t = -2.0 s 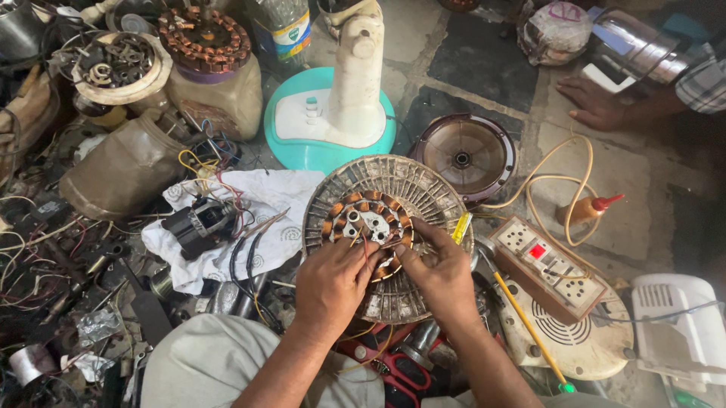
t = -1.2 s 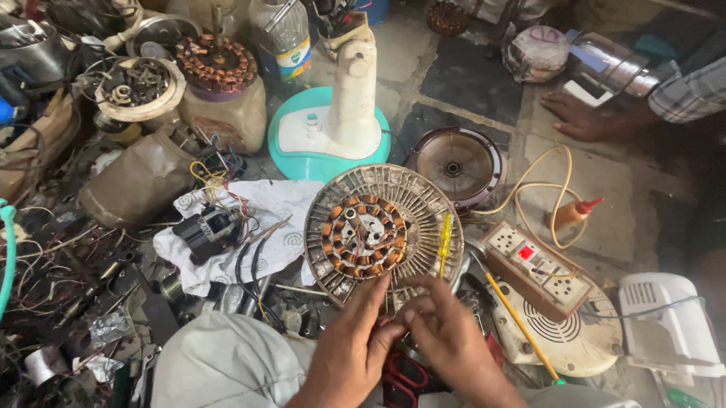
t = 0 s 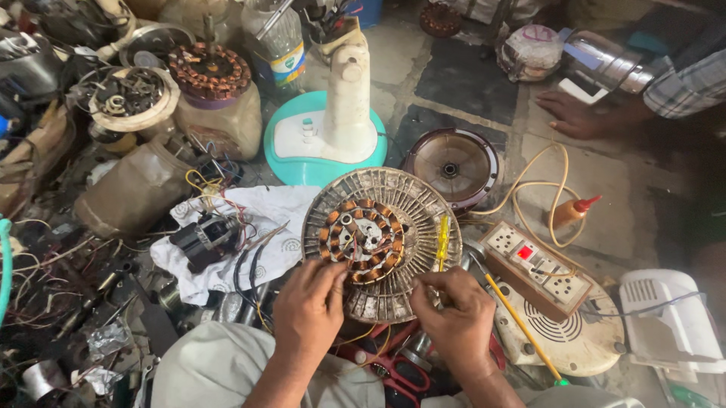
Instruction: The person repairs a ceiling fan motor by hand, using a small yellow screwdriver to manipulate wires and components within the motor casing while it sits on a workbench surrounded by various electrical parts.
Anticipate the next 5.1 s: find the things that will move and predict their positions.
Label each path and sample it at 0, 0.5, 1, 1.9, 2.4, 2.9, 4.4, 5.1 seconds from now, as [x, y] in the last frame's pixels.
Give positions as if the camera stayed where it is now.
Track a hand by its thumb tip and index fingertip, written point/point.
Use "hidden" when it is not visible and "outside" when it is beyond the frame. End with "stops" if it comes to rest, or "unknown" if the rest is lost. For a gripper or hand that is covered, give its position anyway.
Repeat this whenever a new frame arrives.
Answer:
left hand: [344, 277]/[344, 268] [335, 267]/[332, 260] [333, 268]/[331, 259] [358, 301]/[365, 284] [344, 260]/[330, 241] stops
right hand: [415, 285]/[419, 283] [407, 271]/[412, 270] [405, 272]/[409, 269] [389, 308]/[392, 297] [410, 274]/[414, 271] [408, 268]/[413, 260] [403, 267]/[407, 257] [397, 262]/[401, 255]

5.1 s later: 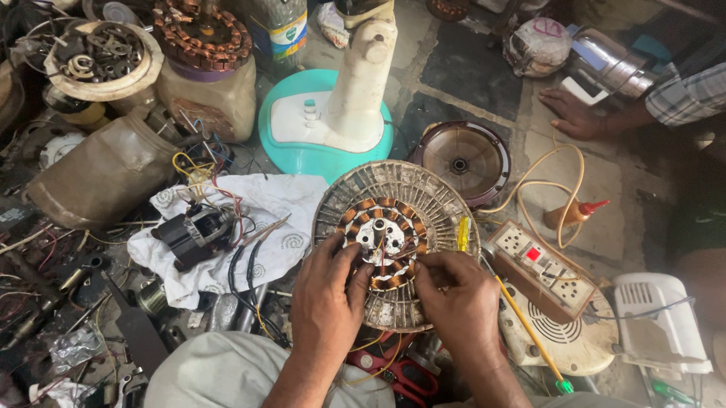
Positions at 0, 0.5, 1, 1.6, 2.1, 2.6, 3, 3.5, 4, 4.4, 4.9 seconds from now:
thin yellow lead wires: [396, 350] [397, 350] [398, 351] [404, 353] [408, 356] [415, 365] [423, 375] [416, 366] hidden hidden hidden
left hand: [368, 267]/[353, 245] [373, 260]/[346, 211] [400, 191]/[393, 184] [408, 214]/[404, 214] [409, 239]/[404, 233] [422, 241]/[419, 237] [422, 326]/[420, 300] [406, 300]/[404, 295] [442, 338]/[402, 280] [444, 343]/[425, 325] [440, 335]/[432, 316]
right hand: [419, 269]/[424, 262] [413, 267]/[418, 264] [411, 266]/[418, 266] [412, 265]/[419, 266] [415, 269]/[421, 264] [449, 323]/[439, 304] [422, 299]/[417, 281] [436, 319]/[434, 300] [450, 341]/[438, 304] [454, 351]/[449, 309] [457, 351]/[443, 302]

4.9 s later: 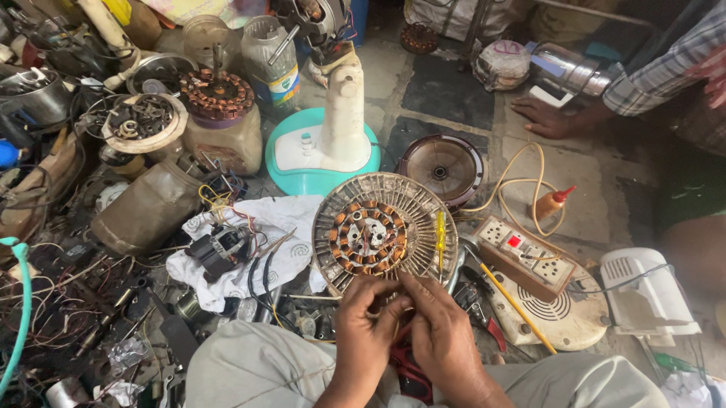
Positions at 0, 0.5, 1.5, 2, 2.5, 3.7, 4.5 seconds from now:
left hand: [407, 299]/[399, 285] [383, 304]/[386, 282] [377, 293]/[386, 262] [383, 281]/[380, 261] [366, 261]/[371, 241] [363, 259]/[363, 244] [358, 265]/[365, 247]
right hand: [424, 313]/[406, 272] [405, 298]/[403, 285] [404, 285]/[407, 279] [422, 268]/[424, 263] [422, 271]/[423, 258] [377, 248]/[378, 238] [380, 249]/[381, 241]

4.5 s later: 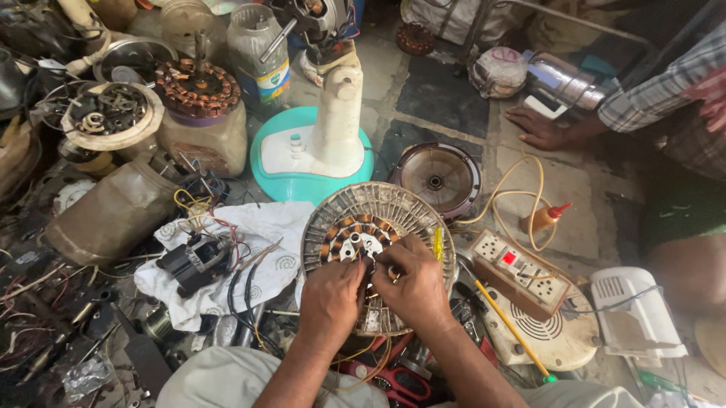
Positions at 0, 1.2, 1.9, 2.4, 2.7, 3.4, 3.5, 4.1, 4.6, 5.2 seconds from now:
left hand: [355, 280]/[363, 262] [370, 270]/[366, 263] [367, 270]/[364, 261] [365, 267]/[364, 262] [365, 268]/[363, 264] [371, 270]/[370, 259] [371, 272]/[372, 260] [388, 299]/[375, 288] [403, 299]/[403, 273] [370, 288]/[383, 259]
right hand: [381, 267]/[382, 258] [407, 280]/[394, 251] [383, 268]/[385, 251] [381, 268]/[382, 257] [383, 267]/[384, 259] [407, 275]/[412, 249] [407, 275]/[413, 247] [403, 293]/[406, 282] [406, 287]/[405, 282] [421, 294]/[423, 283]

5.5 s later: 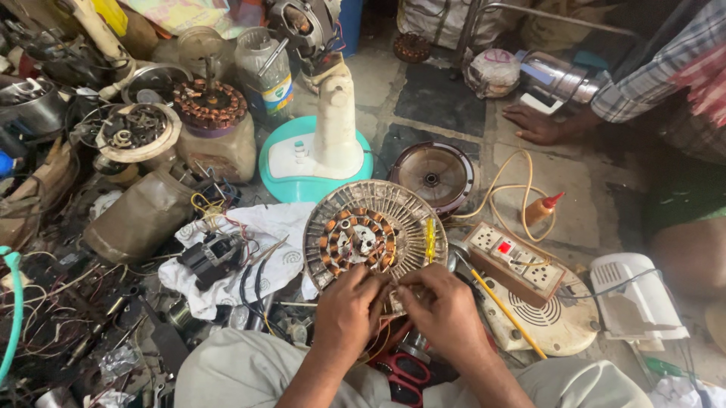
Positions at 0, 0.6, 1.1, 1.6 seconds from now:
left hand: [386, 294]/[382, 274] [387, 294]/[384, 282] [373, 268]/[369, 264] [356, 262]/[367, 260]
right hand: [404, 288]/[410, 275] [404, 273]/[400, 275] [390, 287]/[388, 280] [377, 295]/[380, 285]

